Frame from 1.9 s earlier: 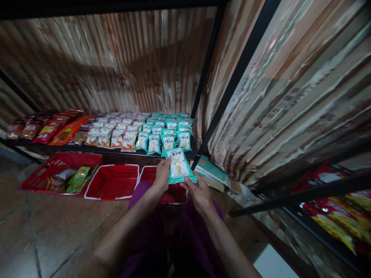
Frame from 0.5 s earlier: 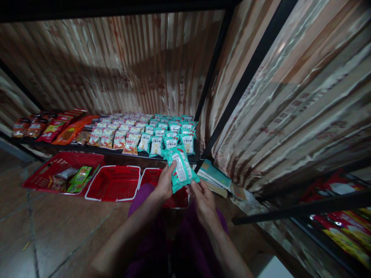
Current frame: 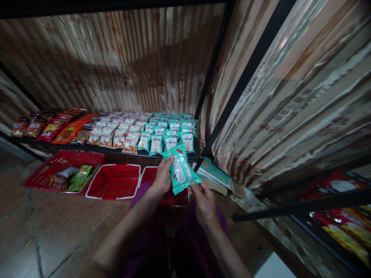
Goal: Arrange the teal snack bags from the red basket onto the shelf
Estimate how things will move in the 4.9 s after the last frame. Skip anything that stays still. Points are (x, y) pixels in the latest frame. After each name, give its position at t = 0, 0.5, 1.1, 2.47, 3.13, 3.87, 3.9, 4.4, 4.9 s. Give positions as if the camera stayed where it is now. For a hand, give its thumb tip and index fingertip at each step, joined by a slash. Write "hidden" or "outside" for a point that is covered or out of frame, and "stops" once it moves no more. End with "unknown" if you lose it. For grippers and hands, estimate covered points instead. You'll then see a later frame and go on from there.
teal snack bag: (181, 169) (180, 172) (183, 174) (189, 144) (191, 146) stops
left hand: (175, 155)/(175, 155) (176, 159)/(175, 158) (185, 169)/(183, 163) (184, 154)/(181, 146) (184, 158)/(185, 148) (185, 158)/(186, 150) (185, 158)/(186, 150) (188, 152)/(184, 144) (191, 148)/(182, 138)
right hand: (191, 181)/(191, 178) (194, 184)/(192, 179) (196, 183)/(196, 180) (192, 151)/(196, 148) (195, 154)/(195, 150) (191, 150)/(197, 145) stops

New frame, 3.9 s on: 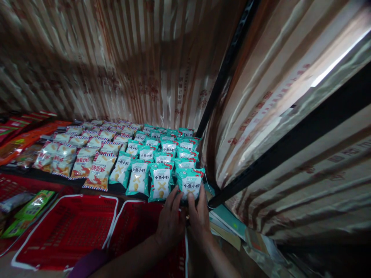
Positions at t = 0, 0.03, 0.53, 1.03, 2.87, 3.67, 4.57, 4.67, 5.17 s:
left hand: (181, 210)/(182, 195) (181, 209)/(182, 194) (185, 198)/(179, 183) (190, 192)/(176, 171) (191, 190)/(181, 173) (192, 191)/(178, 175) (189, 193)/(182, 178) stops
right hand: (191, 194)/(200, 181) (191, 194)/(200, 182) (192, 194)/(199, 183) (192, 193)/(198, 183) (192, 195)/(206, 183) (188, 220)/(195, 202) (192, 219)/(197, 203) (191, 220)/(196, 203) (191, 210)/(193, 193)

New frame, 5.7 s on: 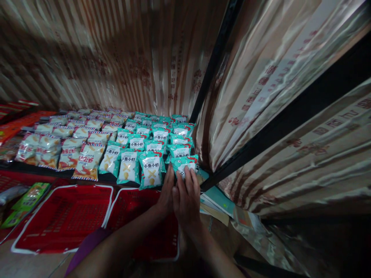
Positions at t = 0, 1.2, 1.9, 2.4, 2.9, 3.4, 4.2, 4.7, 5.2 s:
teal snack bag: (185, 170) (177, 177) (142, 180) (142, 180) (142, 180) (142, 180) (142, 180) (142, 180) (163, 176)
left hand: (177, 183)/(177, 168) (148, 202)/(156, 189) (153, 200)/(155, 182) (154, 200)/(156, 180) (157, 197)/(157, 177) (156, 197)/(157, 176) (156, 195)/(156, 174) (167, 197)/(169, 180) (178, 188)/(180, 175)
right hand: (176, 188)/(178, 172) (174, 193)/(173, 179) (163, 146)/(156, 143) (152, 140)/(151, 140) (154, 139)/(154, 140) (161, 140)/(163, 143) (160, 147)/(159, 150) (178, 159)/(176, 151) (181, 182)/(177, 168)

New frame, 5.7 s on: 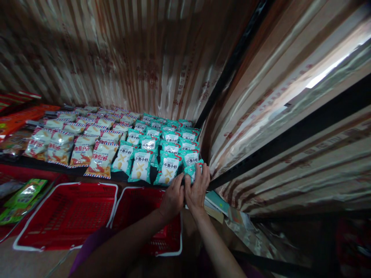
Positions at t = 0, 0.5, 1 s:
left hand: (182, 187)/(185, 174) (169, 185)/(175, 174) (171, 185)/(172, 171)
right hand: (188, 176)/(198, 164) (192, 169)/(204, 161) (185, 177)/(200, 167)

